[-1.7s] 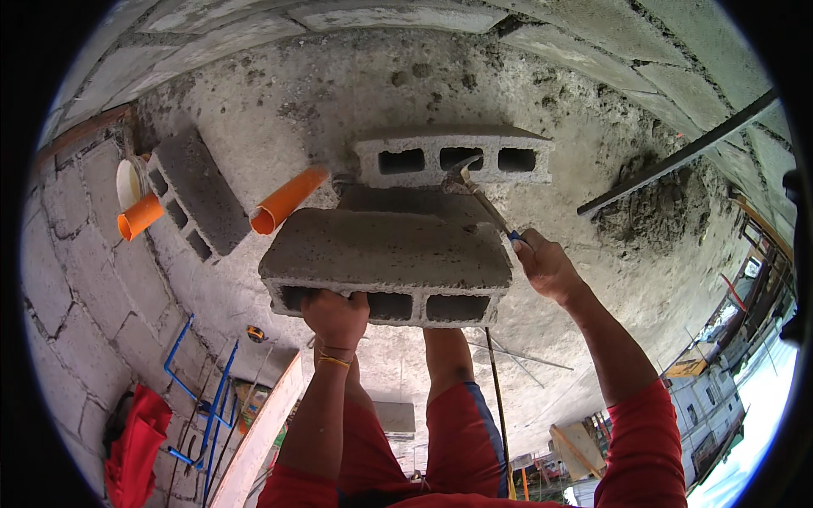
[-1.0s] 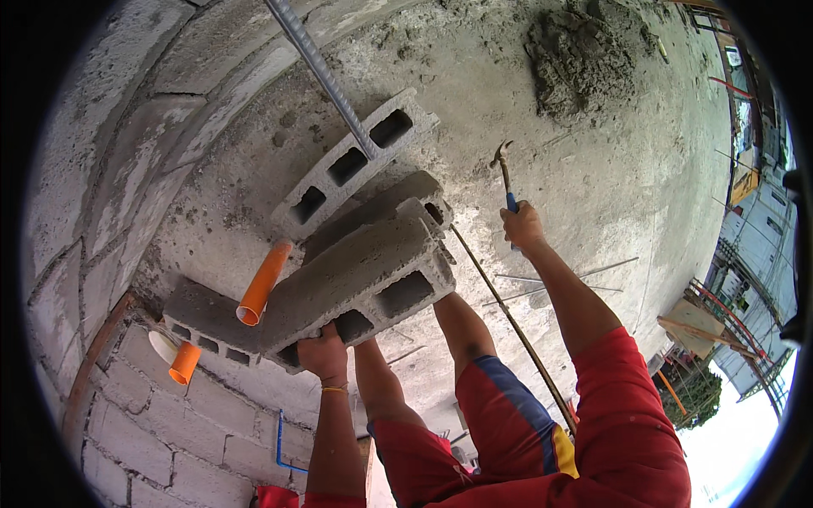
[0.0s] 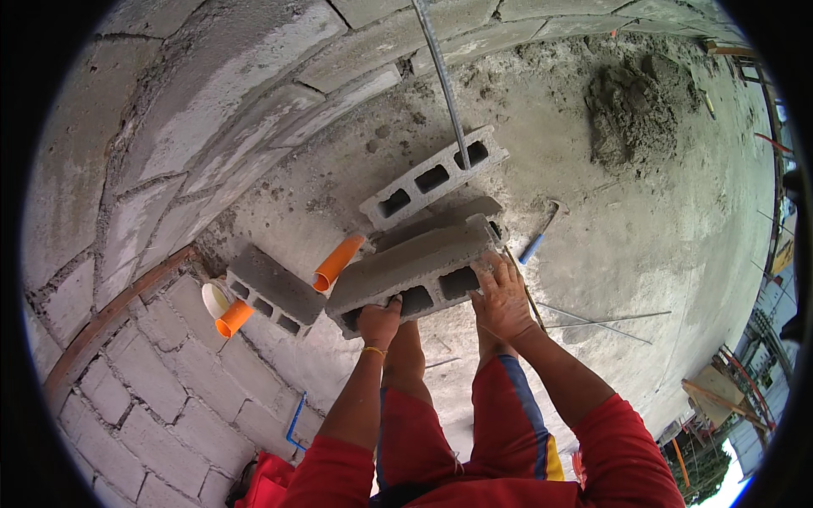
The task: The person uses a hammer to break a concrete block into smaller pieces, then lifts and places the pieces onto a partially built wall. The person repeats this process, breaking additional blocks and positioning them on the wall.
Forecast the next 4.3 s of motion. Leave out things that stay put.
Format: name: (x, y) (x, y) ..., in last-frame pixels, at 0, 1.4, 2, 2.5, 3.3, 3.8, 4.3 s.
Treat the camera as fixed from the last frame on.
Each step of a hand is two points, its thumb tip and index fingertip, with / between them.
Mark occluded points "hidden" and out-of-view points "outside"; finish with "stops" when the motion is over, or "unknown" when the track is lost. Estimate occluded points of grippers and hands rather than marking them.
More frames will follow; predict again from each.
claw hammer with blue handle: (540, 235) (540, 235) (540, 235) (542, 234) (503, 170) (488, 206) (493, 168)
small broken concrete piece: (486, 236) (485, 239) (532, 194) (517, 208) stops
left hand: (396, 297)/(389, 309) (376, 308)/(365, 295) (379, 308)/(365, 294) (383, 310)/(376, 304) (398, 303)/(390, 305) stops
right hand: (473, 296)/(477, 266) (500, 235)/(502, 243) (527, 213)/(535, 220) (534, 238)/(545, 242) (511, 195)/(523, 211) (499, 204)/(518, 206) (502, 193)/(512, 205)

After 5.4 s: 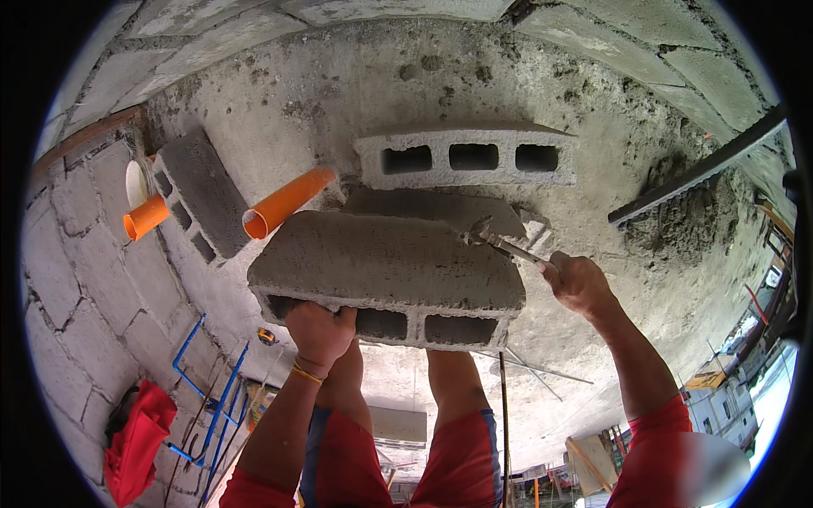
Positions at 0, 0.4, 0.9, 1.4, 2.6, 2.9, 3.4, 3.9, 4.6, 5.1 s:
claw hammer with blue handle: (521, 253) (560, 233) (531, 275) (531, 275) (531, 275) (531, 275) hidden hidden hidden hidden
left hand: (351, 301)/(336, 295) (348, 301)/(333, 295) (353, 299)/(328, 308) (324, 310)/(318, 301) unknown
right hand: (543, 256)/(562, 270) (568, 253)/(565, 271) (545, 312)/(543, 313) (432, 294)/(410, 284) unknown

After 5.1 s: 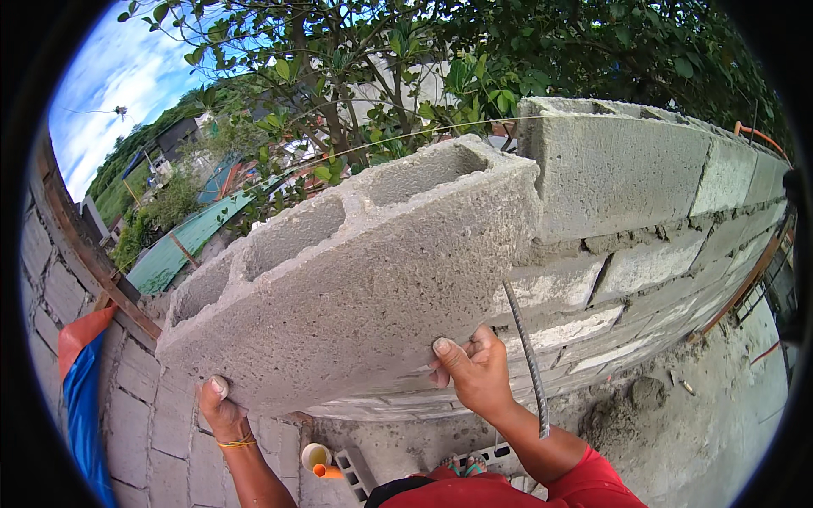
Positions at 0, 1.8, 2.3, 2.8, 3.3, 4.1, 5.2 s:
gray hollow concrete block: (356, 279) (393, 197) (398, 198) (407, 206) (396, 208) (369, 209) (404, 212)
left hand: (211, 381)/(215, 345) (249, 231)/(263, 211) (260, 236)/(272, 218) (266, 237)/(267, 212) (274, 230)/(280, 211) (281, 238)/(279, 216) (270, 248)/(271, 225)
right hand: (437, 338)/(451, 343) (456, 242)/(465, 264) (457, 248)/(464, 268) (438, 305)/(473, 271) (527, 162)/(519, 98) (532, 157)/(515, 120) outside/(482, 31)

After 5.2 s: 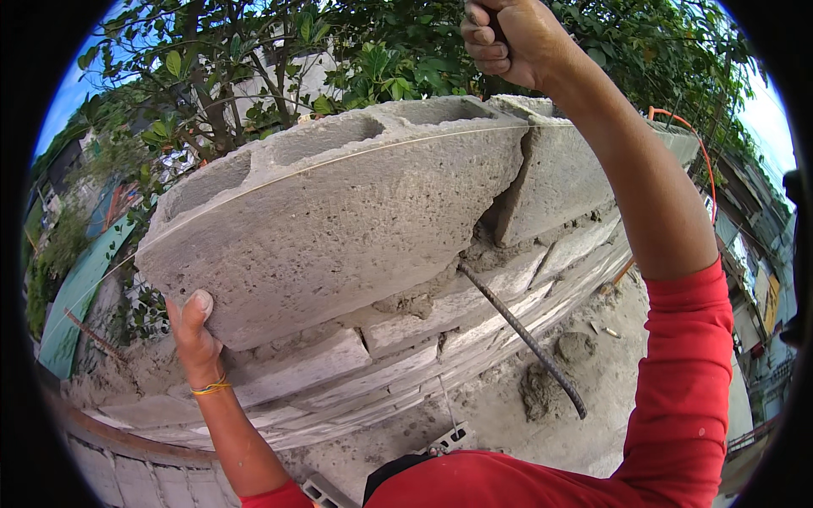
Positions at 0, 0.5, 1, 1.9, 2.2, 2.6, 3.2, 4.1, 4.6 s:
gray hollow concrete block: (340, 222) (335, 226) (283, 252) (298, 232) (312, 235) (320, 233) (333, 228) (347, 229) (335, 224)
left hand: (193, 297)/(182, 263) (207, 296)/(196, 255) (214, 287)/(196, 228) (197, 319)/(166, 303) (184, 324)/(162, 314) (182, 305)/(163, 296) (176, 309)/(159, 298) (175, 314)/(158, 306) (191, 316)/(168, 308)
right hand: outside/(481, 23) (447, 2)/(467, 37) (134, 103)/(141, 136) (488, 105)/(547, 115) (500, 112)/(499, 112) (488, 109)/(486, 108) (494, 109)/(484, 101) (483, 109)/(500, 112) (494, 112)/(523, 120)

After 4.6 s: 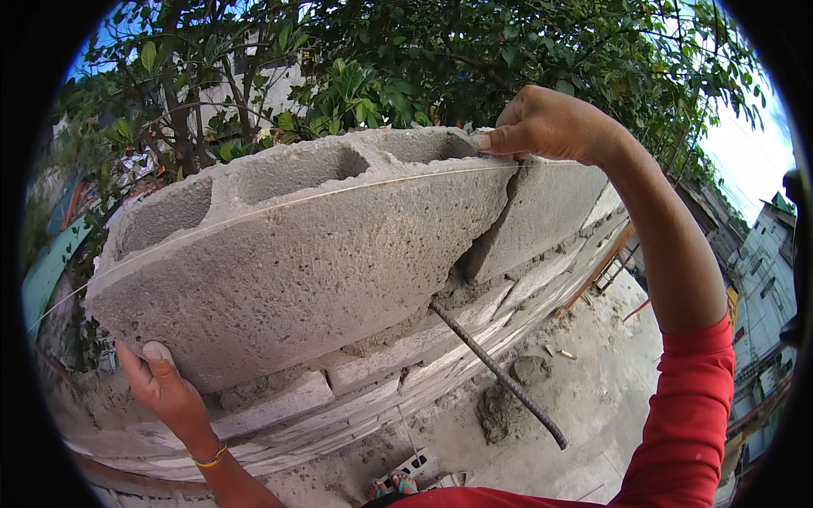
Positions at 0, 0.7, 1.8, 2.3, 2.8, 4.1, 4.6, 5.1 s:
gray hollow concrete block: (305, 260) (301, 265) (272, 274) (316, 315) (298, 278) (302, 247) stops
left hand: (144, 351)/(120, 337) (164, 354)/(133, 330) (154, 340)/(154, 327) (181, 365)/(174, 342) (157, 345)/(156, 357) (253, 489)/(257, 479) stops
right hand: (482, 147)/(507, 156) (486, 150)/(524, 159) (476, 71)/(482, 91) unknown

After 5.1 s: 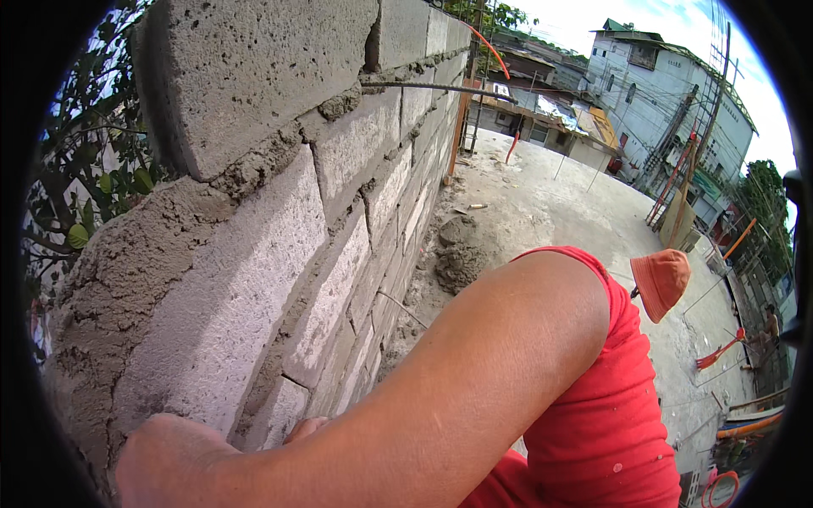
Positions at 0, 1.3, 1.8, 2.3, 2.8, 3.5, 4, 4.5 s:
left hand: (336, 436)/(327, 423) (344, 455)/(336, 441) (349, 464)/(341, 451) (376, 460)/(366, 463) (462, 477)/(452, 482) (468, 481)/(466, 484) (485, 435)/(474, 439) (472, 424)/(465, 427)
right hand: (237, 444)/(230, 423) outside (371, 236)/(365, 227) (480, 345)/(481, 347) (496, 353)/(494, 358) (520, 360)/(520, 362) (499, 357)/(493, 352) (485, 366)/(478, 361)

